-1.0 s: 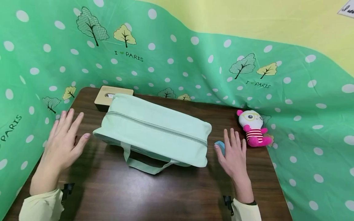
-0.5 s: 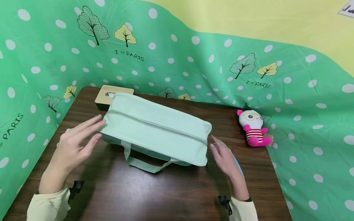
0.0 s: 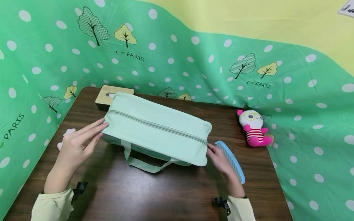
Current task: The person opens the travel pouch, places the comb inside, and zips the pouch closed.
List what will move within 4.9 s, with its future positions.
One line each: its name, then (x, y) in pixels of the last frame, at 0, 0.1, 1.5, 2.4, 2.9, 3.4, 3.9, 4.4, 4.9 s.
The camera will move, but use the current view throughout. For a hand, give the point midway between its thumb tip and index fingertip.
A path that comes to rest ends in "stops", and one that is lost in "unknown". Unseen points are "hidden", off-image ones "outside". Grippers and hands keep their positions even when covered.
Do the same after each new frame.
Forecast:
right hand: (209, 146) (208, 147) (213, 146) (221, 143) (223, 148) (222, 144) (222, 143) (216, 140) (210, 137)

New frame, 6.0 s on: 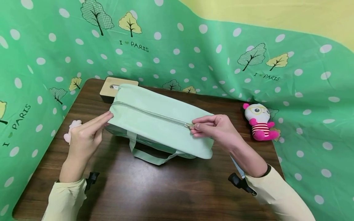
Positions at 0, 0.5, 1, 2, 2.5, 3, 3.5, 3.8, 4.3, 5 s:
light blue comb: (235, 162) (235, 162) (235, 162) (235, 162) (235, 162) (235, 162) (235, 162) (235, 162) (235, 162) (230, 152)
right hand: (199, 125) (190, 121) (177, 116) (154, 104) (140, 99) (127, 96) (136, 94) (179, 81) (242, 119) (240, 153)

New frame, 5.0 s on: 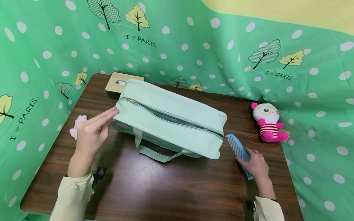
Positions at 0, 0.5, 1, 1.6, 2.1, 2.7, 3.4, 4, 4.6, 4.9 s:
light blue comb: (241, 154) (241, 154) (244, 148) (257, 140) (283, 146) (258, 141) (206, 120) (184, 116) (175, 119) (172, 119)
right hand: (248, 154) (249, 155) (252, 149) (256, 138) (254, 130) (233, 119) (210, 114) (194, 113) (188, 115) (184, 117)

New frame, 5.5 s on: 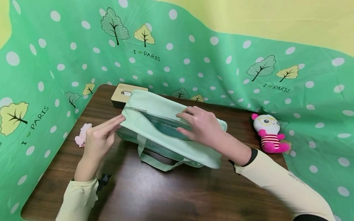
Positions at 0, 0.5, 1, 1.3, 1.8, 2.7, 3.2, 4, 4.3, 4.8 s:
right hand: (182, 123) (175, 115) (161, 115) (157, 117) (151, 117) (150, 114) (151, 114) (156, 113) (157, 114) (160, 116)

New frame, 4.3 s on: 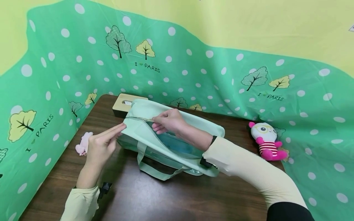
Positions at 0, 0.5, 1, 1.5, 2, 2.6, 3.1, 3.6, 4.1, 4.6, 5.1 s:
right hand: (157, 121) (160, 122) (165, 123) (170, 124) (177, 126) (185, 129) (192, 132) (199, 133) (204, 136) (210, 138) (215, 141)

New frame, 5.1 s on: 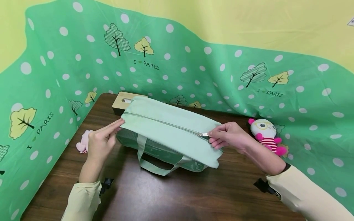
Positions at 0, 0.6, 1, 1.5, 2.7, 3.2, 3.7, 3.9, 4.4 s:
right hand: (213, 137) (219, 140) (222, 141) (224, 143) (231, 147) (235, 149) (237, 152) stops

